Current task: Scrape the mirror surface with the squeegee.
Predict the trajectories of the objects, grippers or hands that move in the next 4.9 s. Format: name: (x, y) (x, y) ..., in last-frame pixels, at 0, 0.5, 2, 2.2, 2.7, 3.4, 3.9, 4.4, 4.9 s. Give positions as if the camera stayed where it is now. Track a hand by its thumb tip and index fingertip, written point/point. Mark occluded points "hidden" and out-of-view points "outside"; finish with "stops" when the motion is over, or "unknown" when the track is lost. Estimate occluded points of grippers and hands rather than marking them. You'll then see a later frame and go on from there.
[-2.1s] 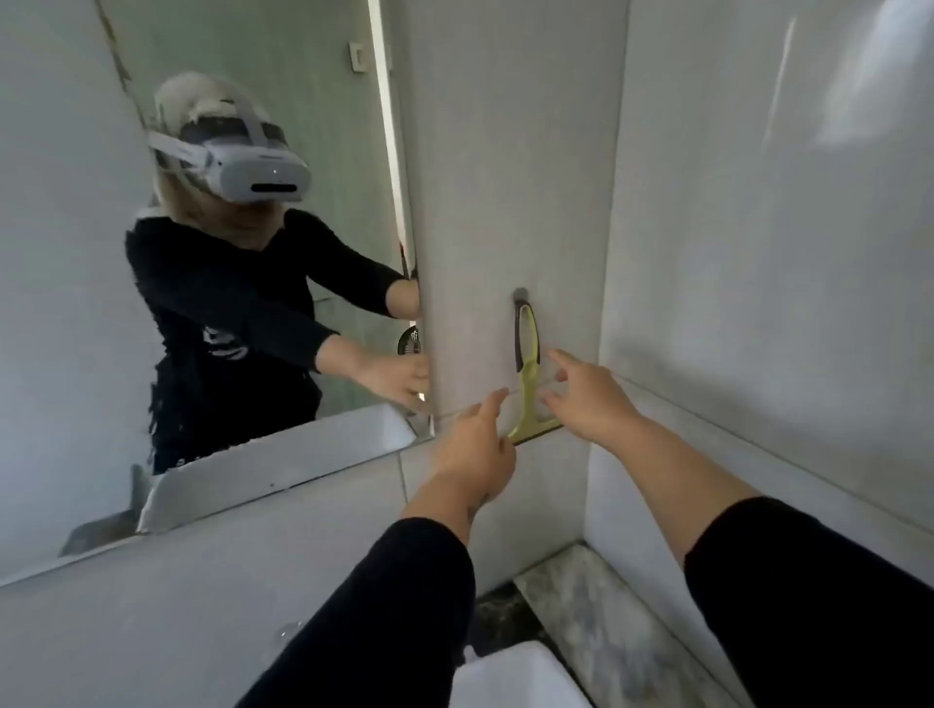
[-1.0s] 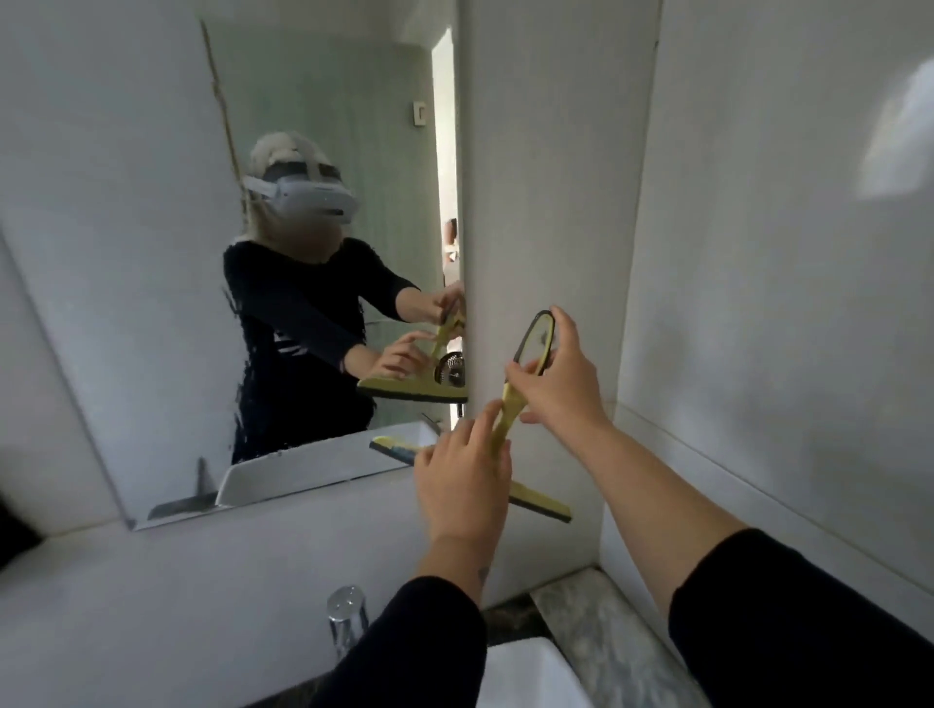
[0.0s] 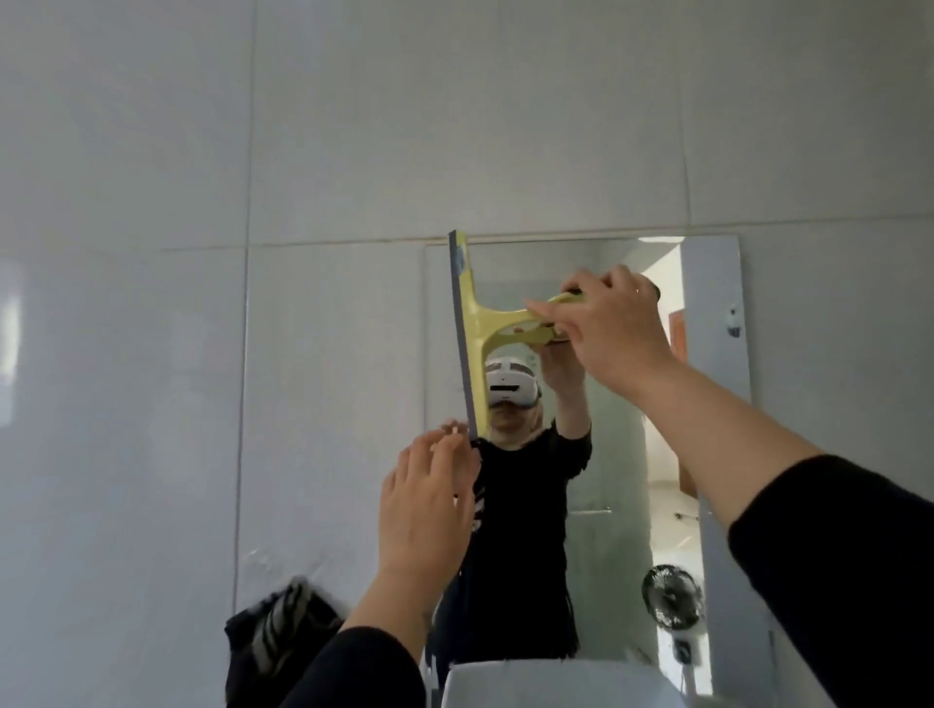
yellow squeegee: (504, 327) (468, 276) (625, 272) (666, 274) (700, 310) (610, 361) (507, 386) (576, 406) (673, 415)
left hand: (471, 474)/(464, 439) (493, 480)/(484, 416) (497, 481)/(482, 419) (494, 486)/(482, 420) (497, 491)/(486, 425) (501, 480)/(487, 426) (435, 486)/(422, 430) (489, 487)/(471, 430) (517, 505)/(498, 438)
right hand: (558, 314)/(526, 292) (502, 274)/(472, 248) (683, 301)/(640, 252) (716, 319)/(687, 264) (688, 352)/(711, 303) (573, 384)/(621, 357) (496, 433)/(514, 377) (624, 440)/(580, 390) (729, 469)/(684, 403)

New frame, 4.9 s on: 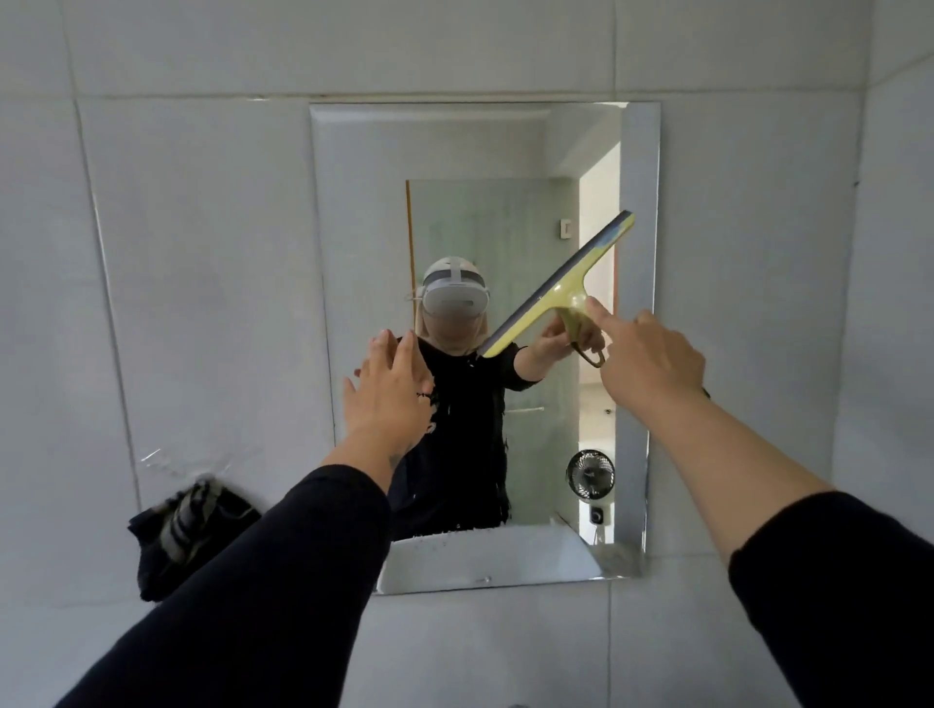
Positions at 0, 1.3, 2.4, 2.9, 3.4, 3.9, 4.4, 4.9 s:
yellow squeegee: (576, 298) (518, 403) (551, 431) (626, 468) (583, 522) (497, 525) (416, 548) (484, 545)
left hand: (425, 394)/(405, 329) (381, 375)/(386, 325) (441, 409)/(444, 355) (432, 419)/(437, 361) (438, 422)/(437, 362) (402, 423)/(399, 374) (382, 449)/(379, 397) (428, 470)/(425, 411)
right hand: (623, 348)/(589, 286) (476, 434)/(523, 404) (615, 487)/(565, 417) (632, 521)/(635, 466) (546, 557)/(585, 522) (456, 567)/(500, 524) (419, 616)/(423, 541) (543, 580)/(492, 526)

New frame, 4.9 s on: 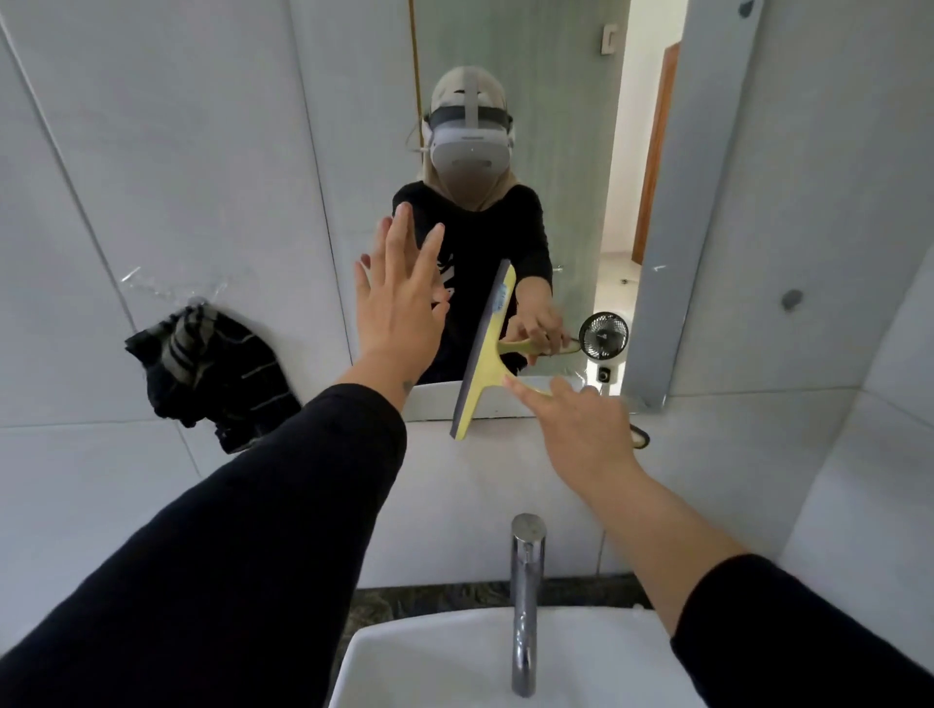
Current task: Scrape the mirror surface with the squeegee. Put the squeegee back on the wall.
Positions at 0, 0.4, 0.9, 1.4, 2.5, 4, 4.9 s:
yellow squeegee: (501, 374) (602, 368) (644, 400) (651, 447) (815, 438) (793, 420) (773, 409)
left hand: (439, 296)/(435, 226) (490, 318)/(492, 239) (490, 319)/(491, 241) (495, 320)/(492, 240) (667, 357)/(640, 323) (706, 467)/(703, 446) (681, 477)/(661, 426)
right hand: (561, 407)/(510, 355) (654, 406)/(608, 352) (642, 457)/(648, 394) (663, 500)/(661, 436) (864, 403)/(907, 262) (776, 341)/(804, 309) (744, 379)/(766, 341)

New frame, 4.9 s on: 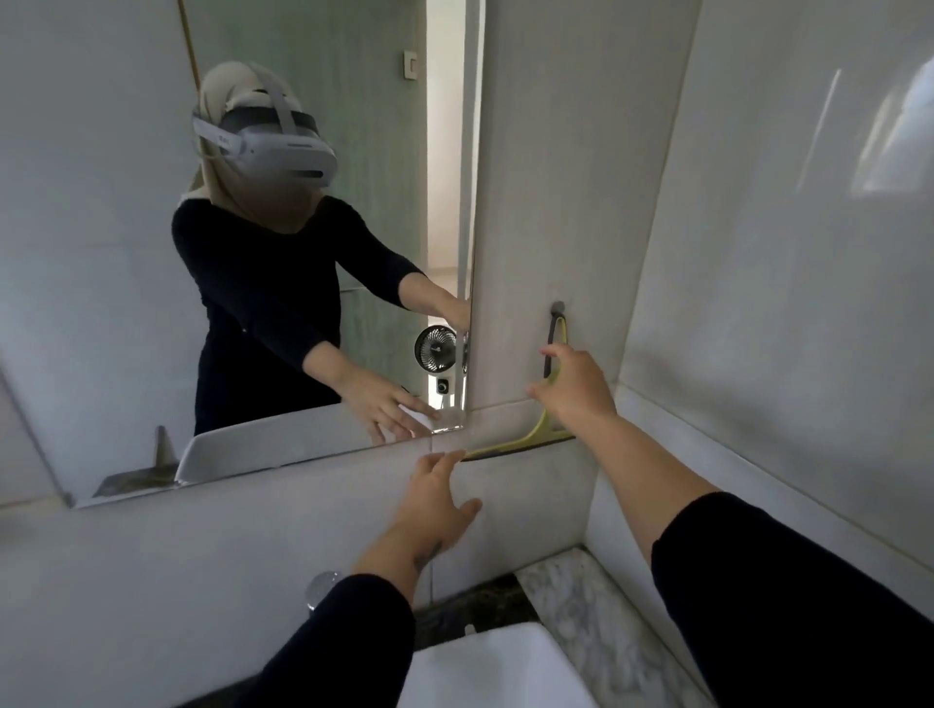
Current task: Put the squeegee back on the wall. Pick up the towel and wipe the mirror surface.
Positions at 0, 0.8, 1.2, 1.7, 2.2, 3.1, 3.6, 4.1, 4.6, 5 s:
yellow squeegee: (547, 415) (541, 388) stops
black striped towel: outside outside outside outside outside outside outside outside outside (380, 1)
left hand: (481, 494)/(462, 444) outside outside outside outside outside outside outside outside outside
right hand: (525, 388)/(541, 349) outside outside outside outside outside outside outside outside outside

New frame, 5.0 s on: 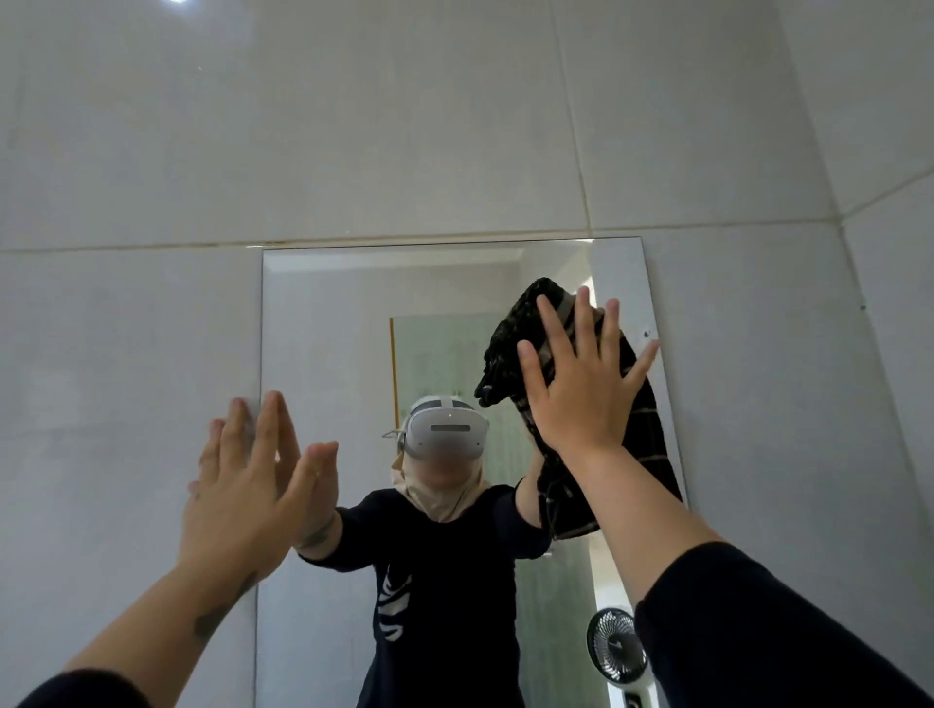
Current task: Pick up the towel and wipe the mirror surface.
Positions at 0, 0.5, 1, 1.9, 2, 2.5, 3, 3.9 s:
black striped towel: (581, 401) (378, 408) (456, 495) (581, 600) (554, 592) (379, 594) (478, 676) outside
left hand: (317, 442)/(261, 387) (247, 458)/(216, 408) (293, 578)/(247, 479) (285, 588)/(249, 482) (283, 588)/(248, 481) (240, 557)/(254, 479) (309, 614)/(261, 511) outside/(318, 599)
right hand: (524, 343)/(545, 297) (286, 404)/(289, 345) (372, 480)/(367, 415) (520, 549)/(529, 485) (485, 545)/(495, 481) (282, 602)/(280, 527) (390, 680)/(372, 603) outside/(509, 630)

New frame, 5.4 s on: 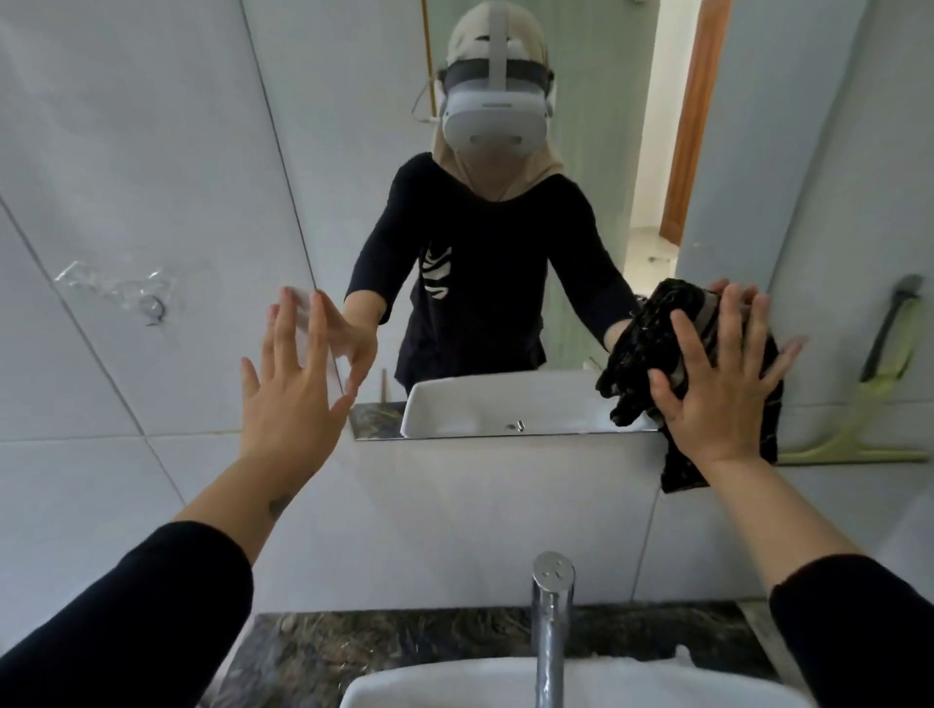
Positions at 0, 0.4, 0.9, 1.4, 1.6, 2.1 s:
black striped towel: (698, 380) (575, 415) (411, 402) (330, 376) (255, 362) (228, 359)
left hand: (353, 389)/(309, 290) (354, 389)/(312, 291) (298, 405)/(289, 360) (203, 367)/(207, 360) (100, 344)/(117, 319) (95, 342)/(119, 311)
right hand: (651, 356)/(680, 295) (506, 420)/(503, 362) (343, 423)/(311, 370) (301, 363)/(240, 331) (248, 327)/(162, 297) (190, 331)/(142, 287)

